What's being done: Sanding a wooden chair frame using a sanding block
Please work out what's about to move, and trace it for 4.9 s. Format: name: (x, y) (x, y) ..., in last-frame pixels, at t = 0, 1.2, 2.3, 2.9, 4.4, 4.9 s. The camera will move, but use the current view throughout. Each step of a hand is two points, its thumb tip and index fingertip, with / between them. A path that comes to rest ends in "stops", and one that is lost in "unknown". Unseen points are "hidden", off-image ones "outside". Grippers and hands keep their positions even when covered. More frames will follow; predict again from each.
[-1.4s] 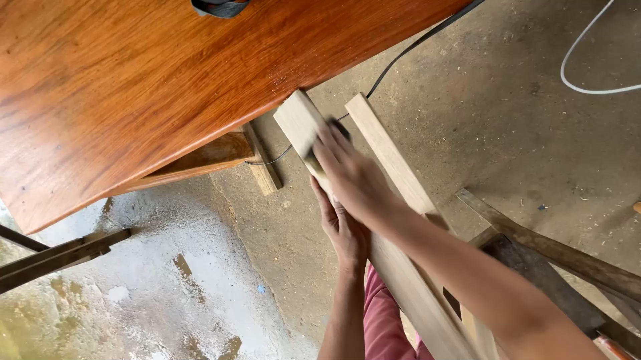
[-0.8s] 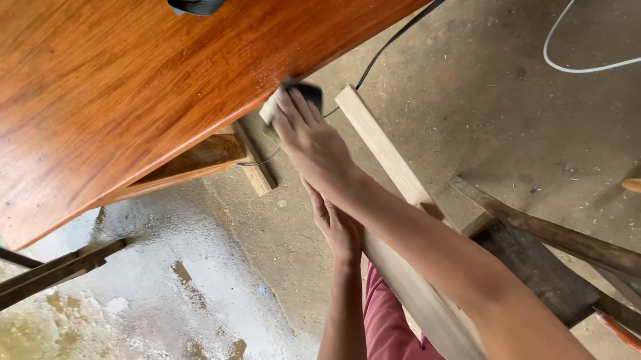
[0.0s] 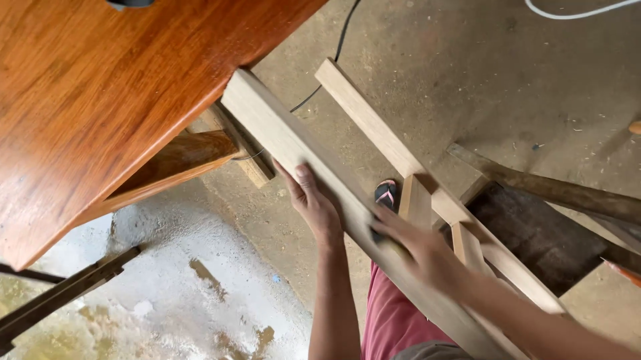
unfinished pale wooden chair back frame: (421, 280) (455, 255) (520, 314) (538, 324) (511, 296) (500, 302)
black sanding block: (387, 232) (500, 307) outside outside outside (425, 217)
left hand: (300, 172)/(272, 161) (314, 136)/(284, 124) (470, 272)/(419, 248) (499, 283)/(443, 250) (433, 226)/(448, 242) (435, 217)/(450, 238)
right hand: (397, 246)/(372, 221) (497, 327)/(490, 297) outside outside outside/(548, 356) (427, 225)/(409, 206)

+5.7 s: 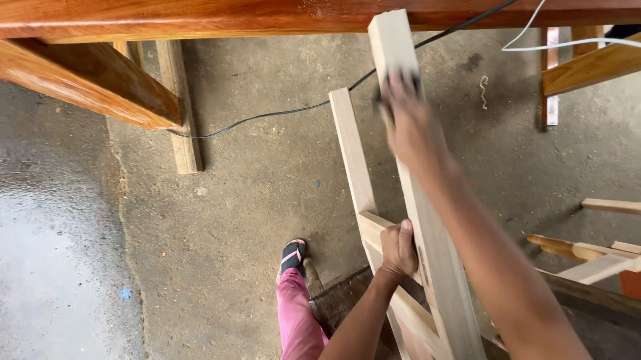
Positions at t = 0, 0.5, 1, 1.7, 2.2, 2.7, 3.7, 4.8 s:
unfinished pale wooden chair back frame: (426, 300) (428, 290) (429, 283) (425, 275) (428, 278) (427, 281) (424, 305) (402, 290)
black sanding block: (397, 94) (388, 45) (387, 29) (389, 52) (389, 25) (397, 87) outside (424, 258)
left hand: (407, 223)/(404, 244) (409, 228)/(407, 249) (407, 226)/(406, 247) (409, 227)/(408, 248) (409, 226)/(407, 247) (407, 226)/(407, 247) (381, 224)/(398, 245) (369, 209)/(368, 194)
right hand: (382, 108)/(387, 74) (378, 53)/(384, 25) (374, 40)/(376, 16) (383, 75)/(377, 45) (380, 43)/(383, 19) (395, 107)/(386, 65) outside (396, 257)/(431, 242)

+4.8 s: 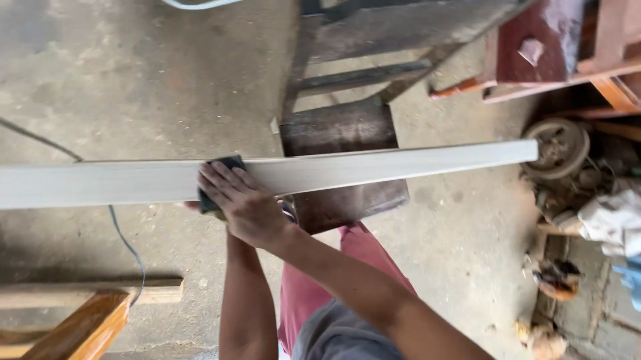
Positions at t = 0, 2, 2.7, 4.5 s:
unfinished pale wooden chair back frame: (285, 176) (274, 188) (319, 205) (305, 187)
black sanding block: (220, 183) (533, 172) (502, 147) (390, 224)
left hand: (181, 200)/(174, 189) (156, 230)/(144, 201) (197, 212)/(202, 199) (266, 270)/(274, 258)
right hand: (214, 209)/(197, 179) (550, 173)/(532, 175) (499, 133)/(485, 141) (390, 218)/(384, 211)

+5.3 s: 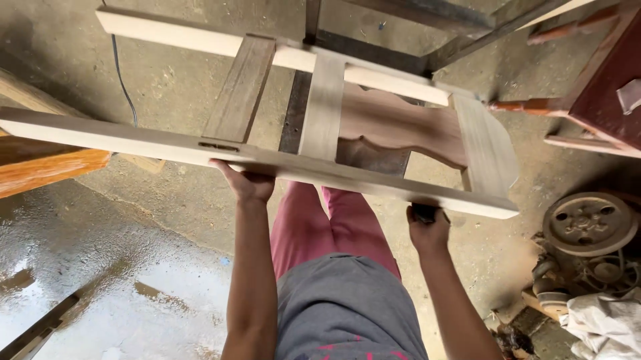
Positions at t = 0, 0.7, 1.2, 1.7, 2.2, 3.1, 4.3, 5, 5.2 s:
unfinished pale wooden chair back frame: (320, 115) (299, 99) (297, 62) (324, 48) (337, 48) (324, 52) (326, 46) (328, 64) (321, 62)
black sanding block: (425, 211) (463, 169) (486, 108) (497, 71) (563, 127) (442, 82) (505, 104) (481, 103) (338, 40)
left hand: (205, 153)/(248, 145) (217, 88)/(243, 87) (289, 47)/(276, 58) (322, 42)/(314, 42) (422, 92)/(446, 55) (480, 109)/(495, 83) (454, 96)/(467, 68) (439, 111)/(466, 78) (446, 108)/(474, 74)
right hand: (440, 205)/(429, 203) (437, 173)/(454, 138) (453, 134)/(475, 88) (492, 81)/(493, 47) (556, 133)/(530, 123) (442, 101)/(419, 97) (486, 114)/(467, 102) (474, 108)/(450, 100) (343, 44)/(315, 36)

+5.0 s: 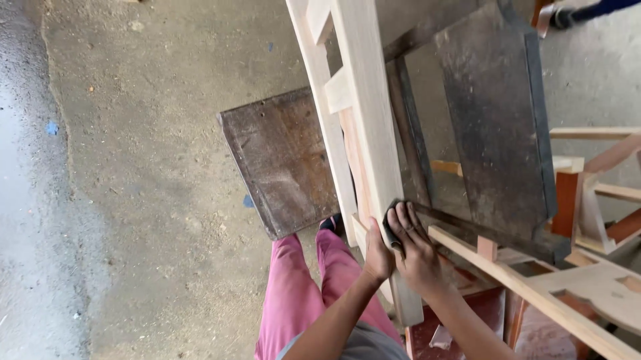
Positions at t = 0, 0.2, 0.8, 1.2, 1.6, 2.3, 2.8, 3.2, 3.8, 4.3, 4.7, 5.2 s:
unfinished pale wooden chair back frame: (351, 88) (347, 83) (348, 82) (350, 80) (349, 81) (370, 99) (371, 139) (383, 179) (376, 184) (359, 172) (349, 154) (367, 162)
black sanding block: (398, 223) (377, 77) (397, 220) (378, 22) (391, 201) (418, 276) (406, 227) (413, 234) (410, 219) (386, 235) (392, 307) (420, 324)
left hand: (372, 199)/(403, 202) (377, 203)/(409, 206) (370, 214)/(401, 204) (375, 203)/(398, 208) (335, 104)/(303, 87) (361, 58)/(327, 36) (375, 134)/(349, 119) (368, 139)/(361, 148) (362, 144)/(354, 155) (356, 144)/(349, 142) (345, 143)/(336, 136) (365, 135)/(355, 135)
right hand: (390, 222)/(385, 199) (378, 82)/(370, 56) (395, 228)/(389, 205) (376, 31)/(381, 43) (387, 207)/(390, 184) (418, 281)/(418, 252) (404, 234)/(407, 208) (409, 244)/(410, 221) (404, 227)/(407, 201) (381, 243)/(391, 220) (394, 306)/(389, 278) (404, 316)/(417, 294)

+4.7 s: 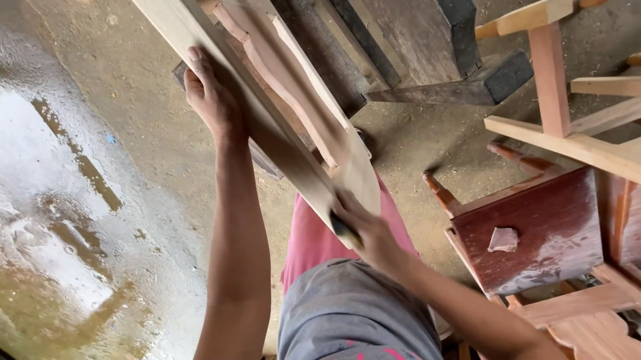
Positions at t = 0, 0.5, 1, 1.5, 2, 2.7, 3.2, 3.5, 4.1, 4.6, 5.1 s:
unfinished pale wooden chair back frame: (245, 65) (272, 67) (284, 74) (267, 51) outside (241, 0) (241, 0) (241, 0) (270, 34) (262, 33) (271, 26)
black sanding block: (346, 226) (378, 238) (385, 219) (379, 222) (374, 217) (327, 156) (330, 186) (318, 208) (386, 223) (370, 205) (335, 140)
left hand: (194, 53)/(210, 49) (212, 31)/(226, 37) (226, 24)/(237, 35) (219, 21)/(235, 29) (244, 13)/(247, 23) (320, 163)/(316, 162) (312, 196)/(306, 170) (327, 208)/(313, 199) (390, 226)/(373, 209) (386, 212)/(367, 195) (367, 160)/(340, 141)
right hand: (355, 224)/(330, 196) (364, 233)/(366, 206) (378, 224)/(374, 195) (374, 228)/(367, 200) (370, 229)/(359, 209) (310, 154)/(320, 139) (327, 176)/(329, 161) (297, 143)/(306, 110) (320, 98)/(304, 133) (312, 108)/(297, 139) (320, 103)/(301, 121)

